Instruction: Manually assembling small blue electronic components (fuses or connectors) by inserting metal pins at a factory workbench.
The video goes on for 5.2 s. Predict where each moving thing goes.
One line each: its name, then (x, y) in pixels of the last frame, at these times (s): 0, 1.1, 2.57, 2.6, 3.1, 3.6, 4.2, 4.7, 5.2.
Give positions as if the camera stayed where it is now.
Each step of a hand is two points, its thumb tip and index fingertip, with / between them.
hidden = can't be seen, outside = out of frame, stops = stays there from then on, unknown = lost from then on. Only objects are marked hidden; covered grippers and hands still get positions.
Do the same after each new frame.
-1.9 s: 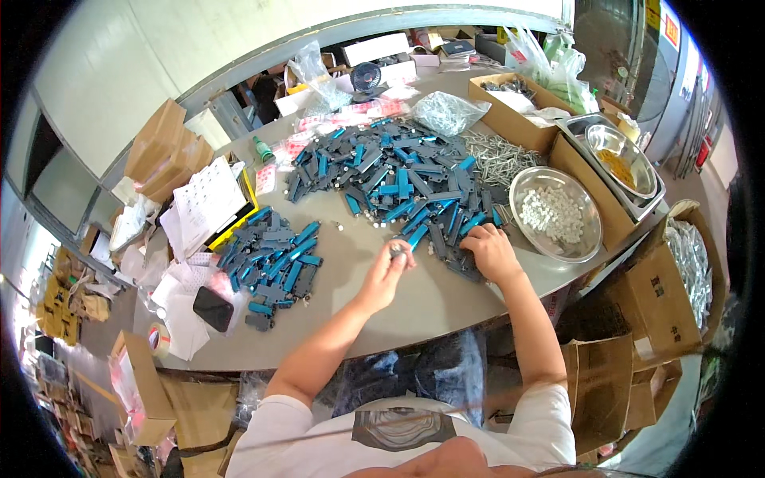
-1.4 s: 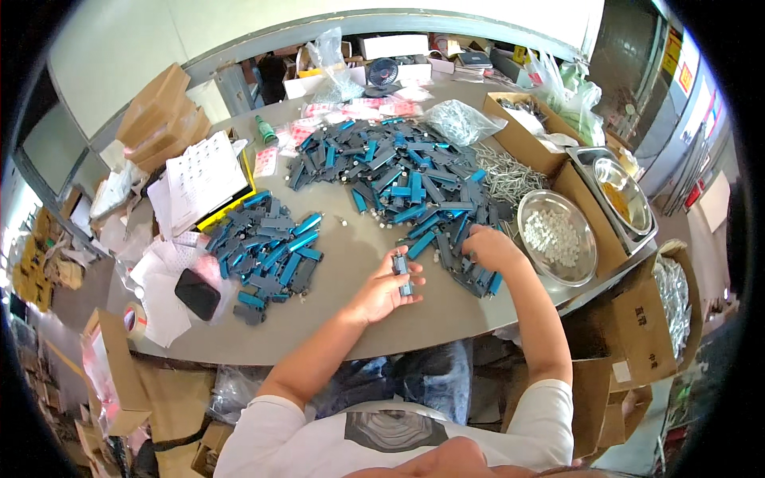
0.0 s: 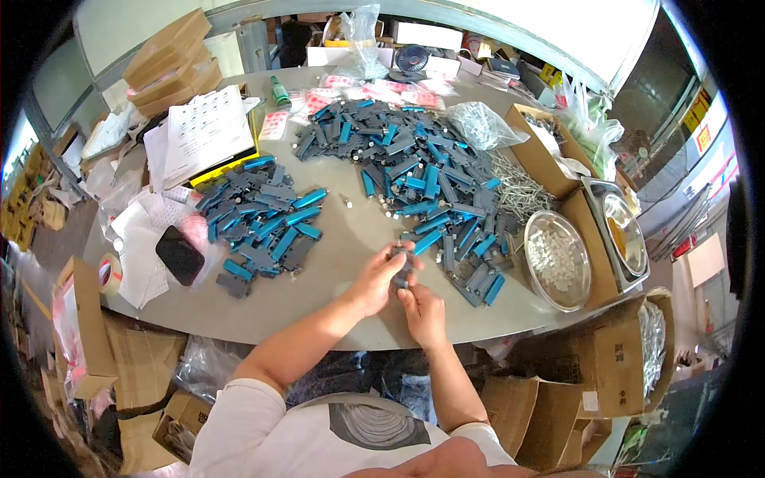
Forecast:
grey and blue plastic component: (402, 268) hidden (404, 252) (405, 253) (402, 250) (358, 224) (385, 259) (398, 271) (402, 277)
grey and blue plastic component: hidden (479, 292) (430, 309) (431, 309) (455, 281) stops
left hand: (399, 253)/(409, 246) (449, 311)/(452, 300) (400, 251)/(405, 245) (401, 251)/(405, 245) (396, 245)/(401, 240) (344, 208)/(351, 210) (408, 267)/(411, 249) (416, 287)/(426, 266) (410, 271)/(419, 260)
right hand: (402, 291)/(408, 297) (494, 288)/(487, 277) (433, 348)/(430, 333) (436, 344)/(433, 331) (450, 335)/(441, 341) (375, 273)/(370, 278) (448, 282)/(454, 274) (426, 279)/(430, 273) (433, 284)/(438, 290)

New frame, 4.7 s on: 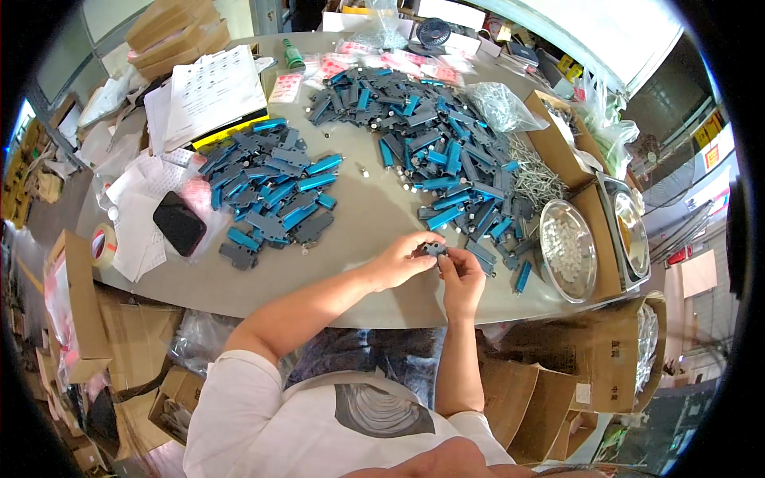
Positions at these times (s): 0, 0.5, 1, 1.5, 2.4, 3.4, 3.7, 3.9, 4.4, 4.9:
grey and blue plastic component: (433, 250) (437, 256) (440, 256) (350, 189) stops
grey and blue plastic component: hidden hidden hidden (436, 246) (451, 271) (444, 267) (443, 269) (402, 198) (322, 157) (322, 157)
left hand: (433, 265)/(445, 244) (430, 249)/(438, 237) (426, 245)/(435, 238) (435, 260)/(437, 245) (432, 258)/(439, 256) (433, 263)/(442, 256) (433, 262)/(444, 256) (392, 205)/(394, 194) (419, 220)/(420, 208) (427, 220)/(431, 208)
right hand: (443, 257)/(447, 251) (449, 263)/(453, 270) (451, 265)/(452, 278) (488, 284)/(500, 270) (456, 289)/(460, 280) (457, 271)/(452, 282) (462, 271)/(451, 285) (468, 265)/(468, 269) (488, 223)/(489, 212) (462, 229)/(462, 213)

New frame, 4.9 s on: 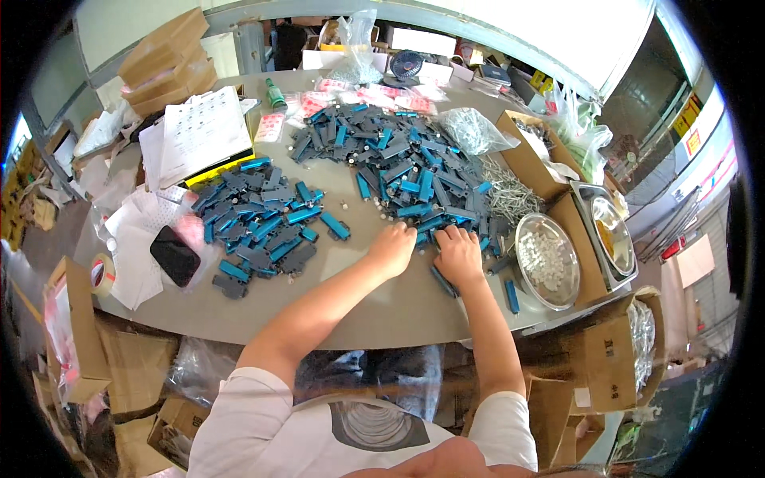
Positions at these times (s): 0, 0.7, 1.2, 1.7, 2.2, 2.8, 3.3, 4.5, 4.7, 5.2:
grey and blue plastic component: (420, 238) (383, 240) (390, 245) (398, 242) (399, 245) (392, 245) (308, 194) (303, 202) stops
left hand: (406, 245)/(409, 233) (387, 242)/(390, 223) (391, 255)/(402, 232) (402, 249)/(409, 236) (396, 240)/(407, 237) (388, 233)/(399, 233) (321, 203)/(311, 185) (403, 257)/(412, 235) (409, 256)/(412, 237) (396, 231)/(404, 247)
right hand: (441, 251)/(439, 236) (450, 241)/(451, 237) (423, 254)/(425, 251) (401, 264)/(405, 260) (398, 265)/(414, 258) (406, 261)/(407, 270) (490, 209)/(497, 215) (423, 268)/(423, 269) (420, 268)/(421, 272) (416, 270)/(417, 275)

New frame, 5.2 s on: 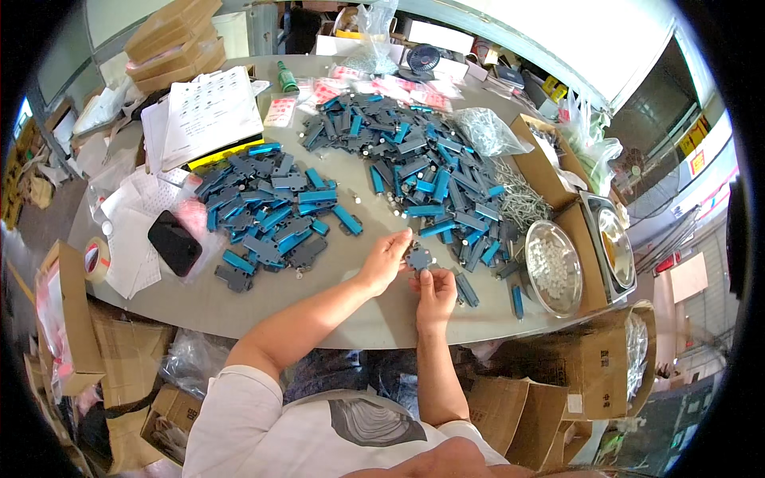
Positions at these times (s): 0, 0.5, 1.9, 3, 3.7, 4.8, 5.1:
left hand: (409, 229)/(416, 247) (418, 244)/(417, 244) (388, 233)/(391, 229) (374, 221)/(394, 225) (384, 222)/(401, 228) (377, 215)/(392, 218) (368, 214)/(382, 215)
right hand: (426, 270)/(426, 275) (425, 269)/(425, 273) (407, 246)/(406, 243) (400, 203)/(397, 195) (402, 213)/(398, 209) (402, 205)/(400, 198) (411, 221)/(407, 219)

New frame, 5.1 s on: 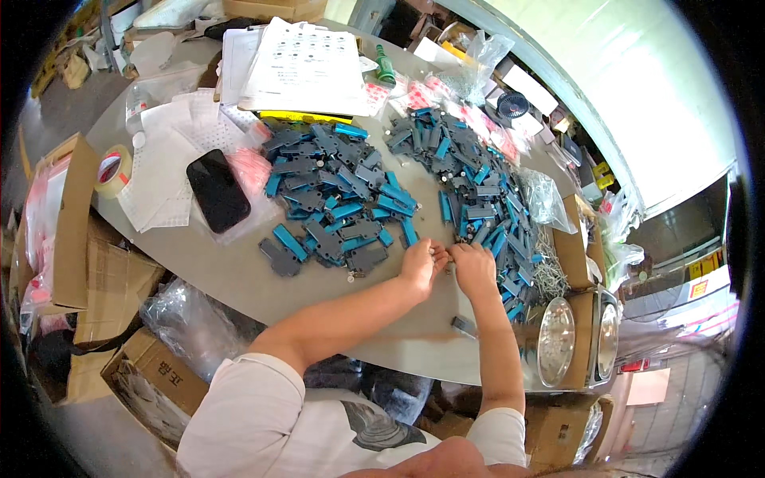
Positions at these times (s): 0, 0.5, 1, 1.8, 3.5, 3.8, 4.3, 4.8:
handful of small white caps: (435, 255) (423, 241) (426, 240) (427, 238) (432, 245) (434, 247) (435, 249) hidden
left hand: (425, 237)/(437, 243) (411, 224)/(423, 229) (416, 225)/(426, 230) (413, 219)/(424, 224) (426, 224)/(436, 233) (427, 226)/(439, 235) (429, 230)/(440, 239) (478, 282)/(480, 267)
right hand: (460, 259)/(457, 256) (450, 260)/(447, 251) (444, 252)/(445, 236) (438, 248)/(438, 244) (469, 235)/(472, 233) (482, 239)/(483, 235) (475, 242)/(476, 237) (474, 271)/(460, 257)

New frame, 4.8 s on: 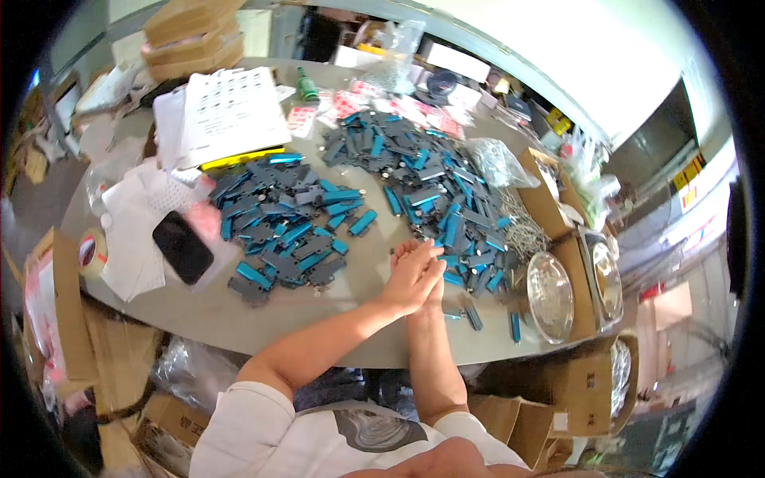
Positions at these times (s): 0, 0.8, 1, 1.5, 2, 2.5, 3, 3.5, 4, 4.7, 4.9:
grey and blue plastic component: (452, 314) (452, 310) (451, 313) (450, 312) (450, 313) (446, 310) (443, 299) (440, 288) (429, 276) (416, 278) (422, 284)
blue plastic component: (515, 326) (515, 326) (515, 326) (515, 326) (515, 326) (515, 326) (515, 326) (515, 326) (515, 326) (497, 297) (492, 280)
left hand: (437, 262)/(436, 247) (429, 308)/(433, 297) (426, 318)/(433, 307) (424, 315)/(429, 303) (425, 315)/(430, 304) (431, 316)/(436, 305) (432, 312)/(442, 301) (425, 286)/(429, 281) (419, 282)/(428, 269) (416, 281)/(421, 266) (422, 286)/(427, 272)
right hand: (434, 252)/(416, 243) (545, 318)/(546, 316) (496, 336)/(499, 333) (533, 299)/(531, 299) (534, 302)/(533, 300) (468, 258)/(470, 261) (382, 221)/(384, 223) (487, 320)/(489, 320) (457, 286)/(461, 278) (491, 295)/(507, 292) (477, 309)/(495, 301)

